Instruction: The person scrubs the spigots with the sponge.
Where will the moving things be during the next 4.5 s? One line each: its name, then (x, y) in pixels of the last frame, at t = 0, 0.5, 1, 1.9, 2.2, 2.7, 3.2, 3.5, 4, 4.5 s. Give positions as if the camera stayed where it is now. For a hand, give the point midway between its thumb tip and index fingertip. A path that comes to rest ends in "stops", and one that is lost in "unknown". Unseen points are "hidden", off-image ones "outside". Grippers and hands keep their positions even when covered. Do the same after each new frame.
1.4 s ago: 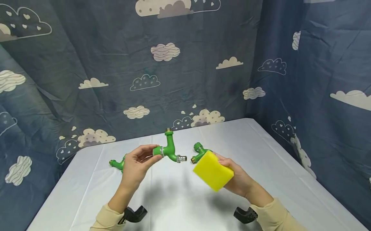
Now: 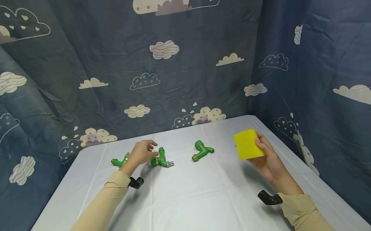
green spigot with plain spout: (203, 151) (203, 151) (202, 150) (204, 146) (201, 143) (184, 157) (177, 167) (177, 167) (180, 172) (184, 170)
yellow sponge: (249, 144) (247, 146) (244, 149) (244, 148) (239, 150) (204, 165) (199, 163) (200, 164) (205, 160) (204, 165)
left hand: (165, 149) (199, 142) (205, 144) (206, 141) (203, 139) (187, 151) (187, 157) (187, 157) (189, 162) (187, 161)
right hand: (258, 135) (256, 139) (252, 141) (252, 141) (244, 142) (205, 169) (200, 168) (201, 167) (207, 161) (207, 159)

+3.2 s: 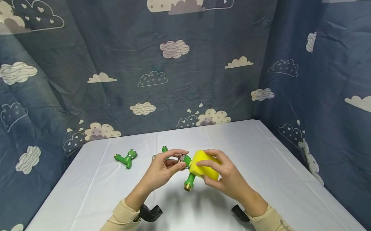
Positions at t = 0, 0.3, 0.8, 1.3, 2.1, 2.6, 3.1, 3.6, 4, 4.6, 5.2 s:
green spigot with plain spout: (191, 169) (191, 168) (194, 173) (199, 170) (191, 154) (198, 175) (196, 177) (197, 175) (196, 179) (193, 157) (196, 161)
yellow sponge: (205, 165) (205, 166) (211, 162) (210, 167) (209, 169) (207, 173) (207, 167) (213, 163) (209, 169) (209, 173) (211, 167)
left hand: (193, 158) (193, 158) (195, 164) (193, 162) (187, 153) (199, 166) (197, 167) (196, 170) (193, 172) (186, 157) (189, 160)
right hand: (205, 170) (207, 169) (212, 163) (213, 161) (213, 165) (206, 175) (209, 169) (215, 161) (214, 161) (212, 165) (215, 160)

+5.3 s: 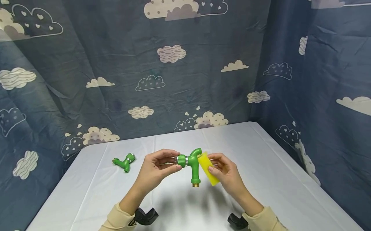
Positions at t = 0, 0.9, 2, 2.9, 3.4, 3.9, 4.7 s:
green spigot with plain spout: (193, 162) (192, 165) (181, 150) (196, 179) (196, 188) (200, 169) (181, 147)
yellow sponge: (209, 169) (207, 172) (207, 175) (204, 171) (205, 177) (211, 181) (210, 172)
left hand: (186, 161) (187, 163) (179, 154) (195, 167) (195, 176) (192, 167) (179, 155)
right hand: (213, 163) (211, 165) (211, 167) (206, 175) (207, 171) (212, 164) (215, 161)

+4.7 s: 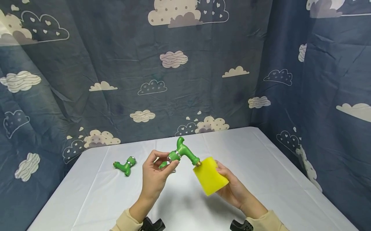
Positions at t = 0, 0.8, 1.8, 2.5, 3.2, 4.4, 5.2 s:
green spigot with plain spout: (183, 151) (195, 178) (195, 189) (202, 169) (195, 171) (186, 167) (184, 168)
yellow sponge: (210, 176) (204, 175) (205, 172) (211, 182) (215, 175) (203, 182) (208, 174)
left hand: (180, 159) (195, 169) (196, 184) (194, 174) (196, 166) (191, 166) (192, 167)
right hand: (216, 165) (208, 177) (208, 176) (212, 167) (219, 164) (207, 177) (209, 173)

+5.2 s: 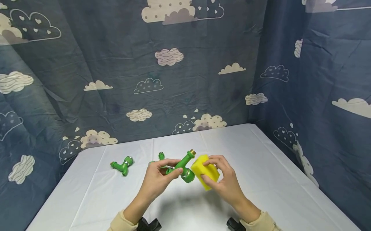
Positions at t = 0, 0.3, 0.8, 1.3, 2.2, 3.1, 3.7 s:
green spigot with plain spout: (181, 167) (181, 165) (185, 177) (189, 176) (199, 158) (203, 173) (204, 174)
yellow sponge: (205, 172) (199, 178) (200, 176) (208, 174) (243, 163) (236, 155) hidden
left hand: (189, 166) (187, 164) (192, 172) (194, 175) (205, 156) (206, 169) unknown
right hand: (206, 172) (201, 179) (202, 178) (212, 163) (247, 155) (237, 148) unknown

